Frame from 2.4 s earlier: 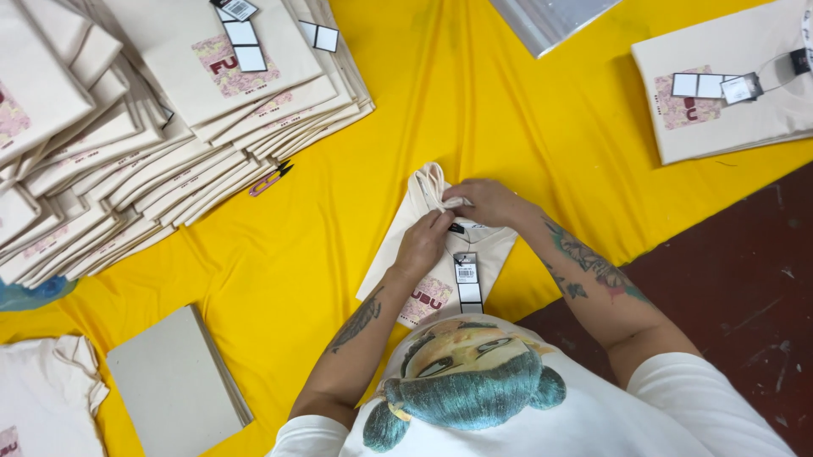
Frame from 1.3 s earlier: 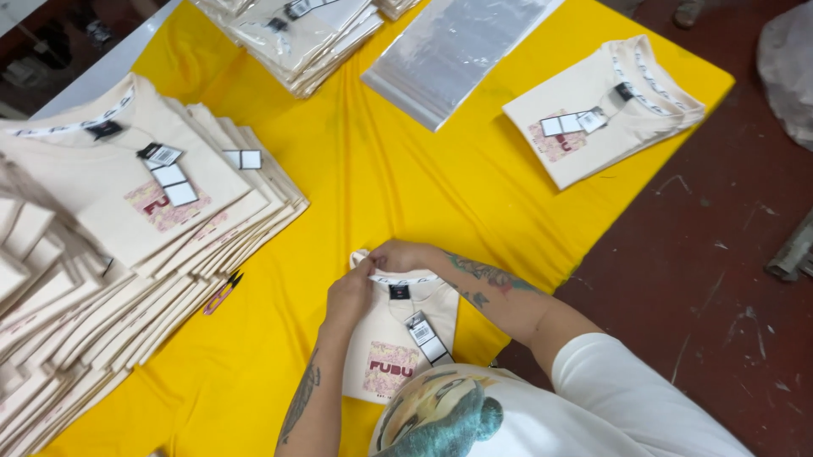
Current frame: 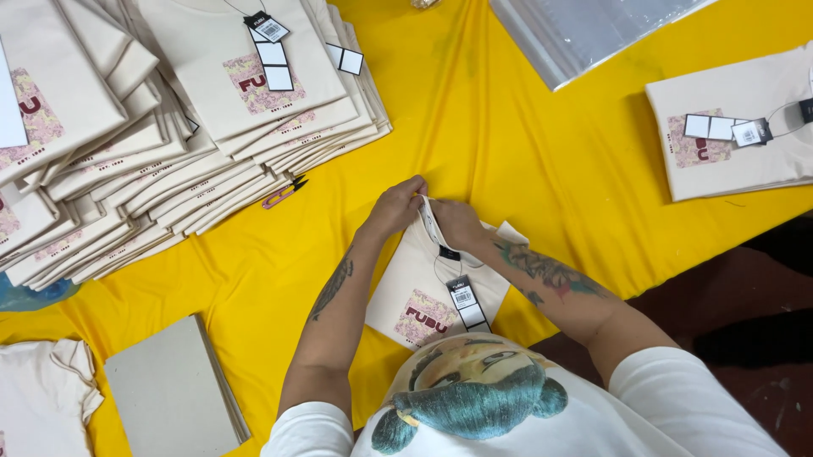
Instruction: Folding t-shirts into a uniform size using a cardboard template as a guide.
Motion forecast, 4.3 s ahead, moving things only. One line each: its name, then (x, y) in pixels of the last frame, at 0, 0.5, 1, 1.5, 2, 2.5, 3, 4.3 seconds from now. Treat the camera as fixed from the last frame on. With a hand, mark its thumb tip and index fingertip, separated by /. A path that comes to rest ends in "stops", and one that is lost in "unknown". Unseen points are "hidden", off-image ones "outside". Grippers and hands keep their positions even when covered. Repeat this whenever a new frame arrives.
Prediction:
folded cream FUBU t-shirt: (438, 282) (443, 285) (441, 286) (414, 301) (429, 310) (422, 313) (423, 316) (407, 316)
left hand: (420, 201)/(424, 198) (423, 202)/(426, 195) (376, 306)/(366, 302) (491, 302)/(471, 305) (482, 330)/(476, 337) (483, 338)/(478, 346) (468, 342)/(466, 335) (370, 320)/(342, 303)
right hand: (433, 223)/(432, 220) (430, 220)/(430, 229) (500, 265)/(499, 249) (497, 310)/(489, 279) (484, 325)/(476, 315) (453, 325)/(441, 324) (462, 306)/(454, 308) (441, 250)/(460, 236)

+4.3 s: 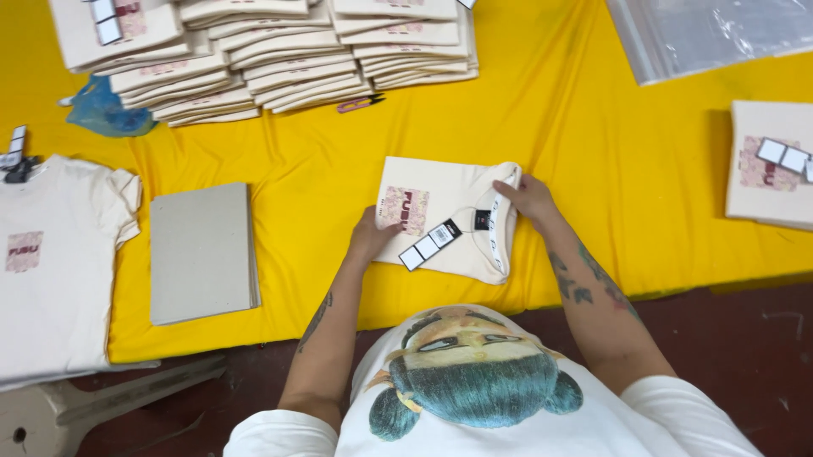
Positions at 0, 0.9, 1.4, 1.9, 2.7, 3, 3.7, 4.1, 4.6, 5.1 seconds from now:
folded cream FUBU t-shirt: (447, 218) (222, 214) outside (130, 41) stops
cream FUBU t-shirt with tag: (51, 267) (51, 267) (51, 267) (51, 267) (51, 267) (51, 267) (34, 279) stops
left hand: (406, 222)/(383, 205) (196, 246)/(203, 228) outside (99, 109)/(125, 110) (80, 329)/(68, 324) (65, 350)/(45, 329) (85, 324)/(88, 321) (55, 314)/(71, 319) (70, 306)/(71, 309) (75, 301)/(80, 298)
right hand: (490, 181)/(508, 182) (230, 175)/(247, 154) unknown

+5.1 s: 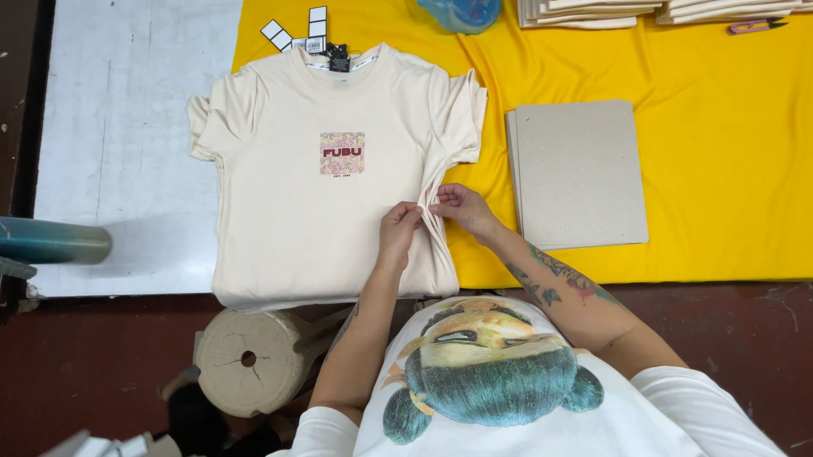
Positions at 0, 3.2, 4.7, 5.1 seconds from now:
cream FUBU t-shirt with tag: (334, 178) outside outside outside
left hand: (420, 209)/(424, 206) (808, 124)/(808, 119) (669, 183)/(646, 166) (634, 184)/(612, 169)

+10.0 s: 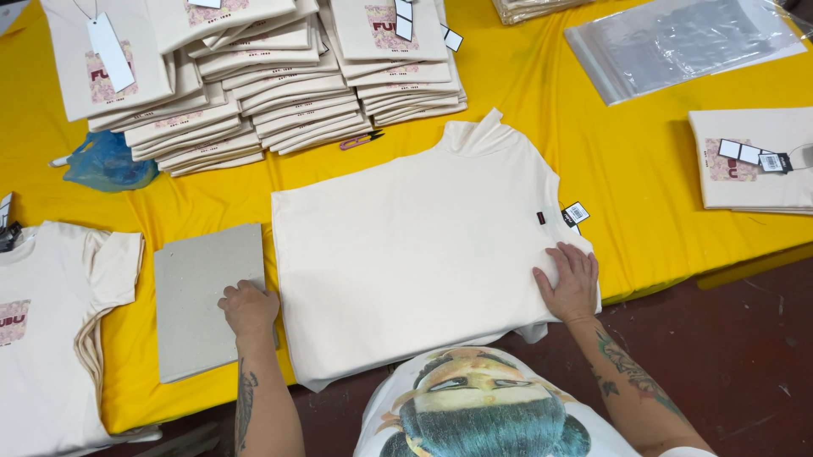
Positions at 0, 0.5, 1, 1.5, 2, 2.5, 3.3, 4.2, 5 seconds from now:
grey cardboard template sheet: (213, 301) (213, 301) (213, 301) (213, 301) (213, 301) (213, 301) (213, 301) (221, 281) (209, 299)
left hand: (262, 296)/(248, 296) (260, 296)/(248, 296) (259, 297)/(246, 294) (262, 299)/(248, 293) (261, 300)/(248, 292) (259, 299)/(252, 295) (263, 295)/(251, 284) (272, 263)/(254, 239) (241, 259)/(235, 236)

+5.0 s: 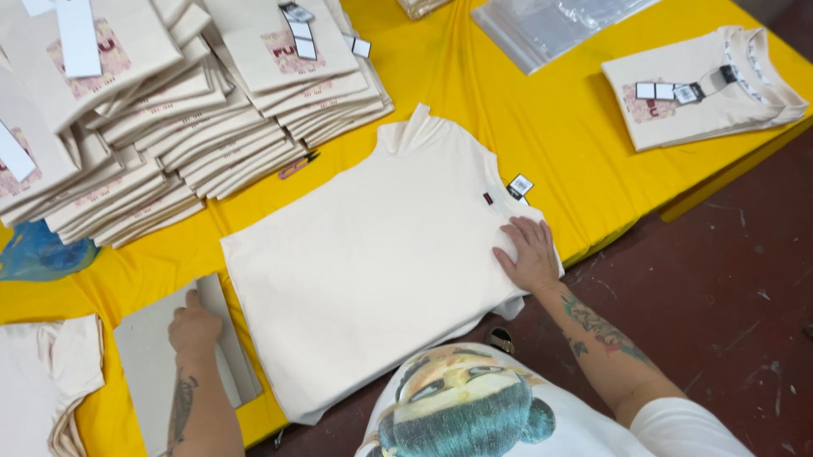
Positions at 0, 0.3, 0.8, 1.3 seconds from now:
grey cardboard template sheet: (174, 366) (269, 264) (452, 247) (465, 214)
left hand: (201, 316)/(190, 294) (297, 276)/(304, 236) (456, 215)/(446, 183) (463, 179)/(464, 160)
right hand: (492, 249)/(501, 226) (502, 231)/(504, 219) (505, 251)/(503, 242) (552, 239)/(556, 230)

